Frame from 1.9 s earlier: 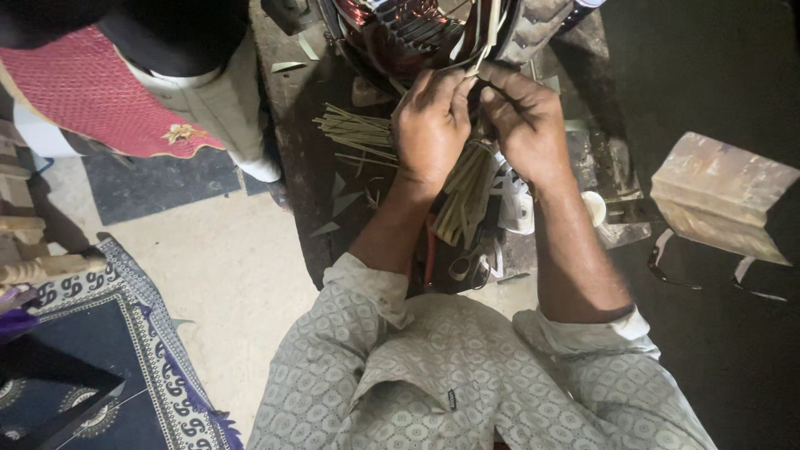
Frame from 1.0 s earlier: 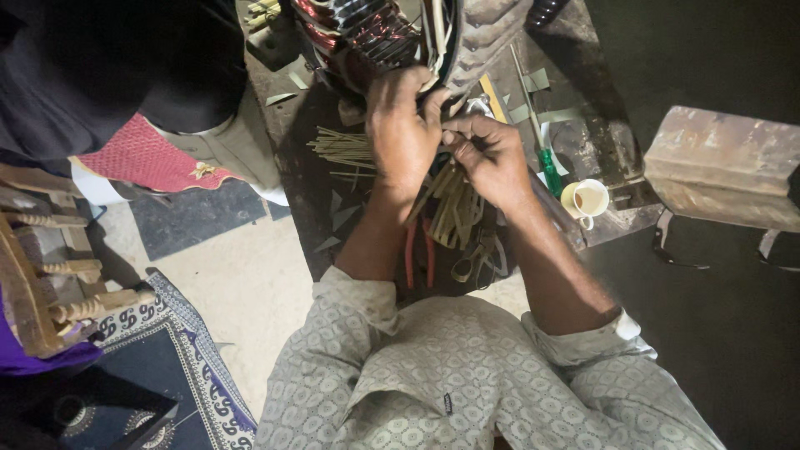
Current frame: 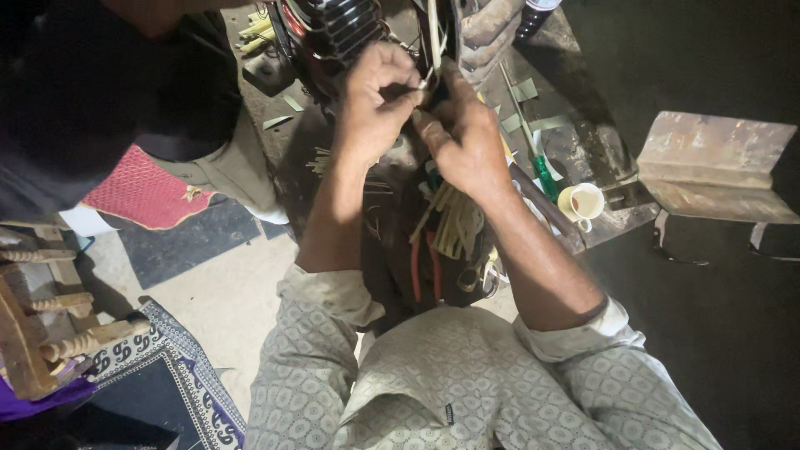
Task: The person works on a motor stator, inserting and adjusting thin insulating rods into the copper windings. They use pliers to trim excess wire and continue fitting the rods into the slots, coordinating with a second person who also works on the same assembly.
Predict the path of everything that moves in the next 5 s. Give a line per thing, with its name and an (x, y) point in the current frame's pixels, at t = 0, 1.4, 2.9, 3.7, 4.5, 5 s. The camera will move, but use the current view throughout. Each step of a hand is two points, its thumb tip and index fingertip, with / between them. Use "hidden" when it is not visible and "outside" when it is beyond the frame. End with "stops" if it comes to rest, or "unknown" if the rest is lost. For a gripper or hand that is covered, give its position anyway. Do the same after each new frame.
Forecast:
motor stator with copper windings: (400, 35) (406, 81) (392, 86) (399, 87) (391, 87) (391, 83)
cream insulating sleeve: (434, 65) (429, 82) (405, 149) (407, 139) (418, 137) (411, 136)
left hand: (425, 90)/(410, 56) (428, 101)/(417, 45) (405, 146)/(397, 103) (398, 150)/(395, 129) (419, 142)/(409, 135) (397, 140)/(397, 126)
right hand: (423, 122)/(451, 62) (442, 131)/(445, 59) (410, 171)/(407, 126) (427, 152)/(425, 131) (414, 139)/(416, 130) (428, 141)/(423, 130)

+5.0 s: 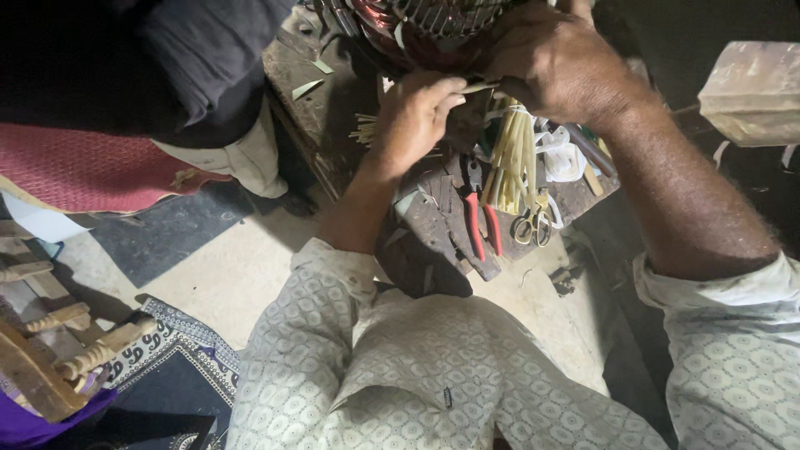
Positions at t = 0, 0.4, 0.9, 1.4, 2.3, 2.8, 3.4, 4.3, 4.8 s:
motor stator with copper windings: (450, 25) (446, 22) (454, 18) (457, 13) (460, 29) (466, 22) (463, 23) (467, 38) (469, 42)
cream insulating sleeve: (480, 87) (487, 77) (503, 65) (474, 78) (468, 90) (466, 93) (495, 78) (485, 83) (480, 84)
left hand: (461, 93)/(462, 77) (486, 85)/(472, 82) (492, 70)/(478, 72) (458, 94)/(454, 74) (453, 105)/(451, 79) (448, 95)/(447, 89) (446, 89)/(422, 71) (436, 97)/(414, 80) (425, 94)/(433, 59)
right hand: (501, 91)/(496, 78) (494, 81)/(496, 68) (527, 78)/(480, 33) (503, 92)/(485, 59) (503, 93)/(501, 83) (491, 96)/(482, 82) (492, 105)/(504, 92) (491, 87)/(530, 74) (485, 83)/(525, 75)

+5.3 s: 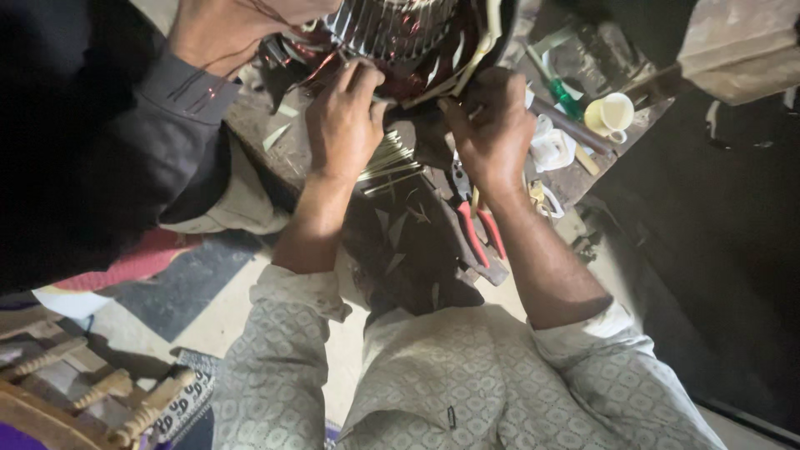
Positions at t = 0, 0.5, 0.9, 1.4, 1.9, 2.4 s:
motor stator with copper windings: (400, 44) (395, 23) (397, 22) (396, 24) (422, 0) outside
cream insulating sleeve: (450, 85) (459, 71) (463, 77) (458, 78) (456, 20) (475, 11)
left hand: (388, 103)/(379, 73) (447, 97)/(411, 52) (445, 106)/(405, 62) (431, 110)/(405, 74) (469, 40)/outside (477, 3)/outside
right hand: (450, 99)/(483, 80) (485, 74)/(513, 29) (485, 59)/outside (476, 70)/(480, 7) (470, 64)/(478, 39) (475, 46)/(486, 22)

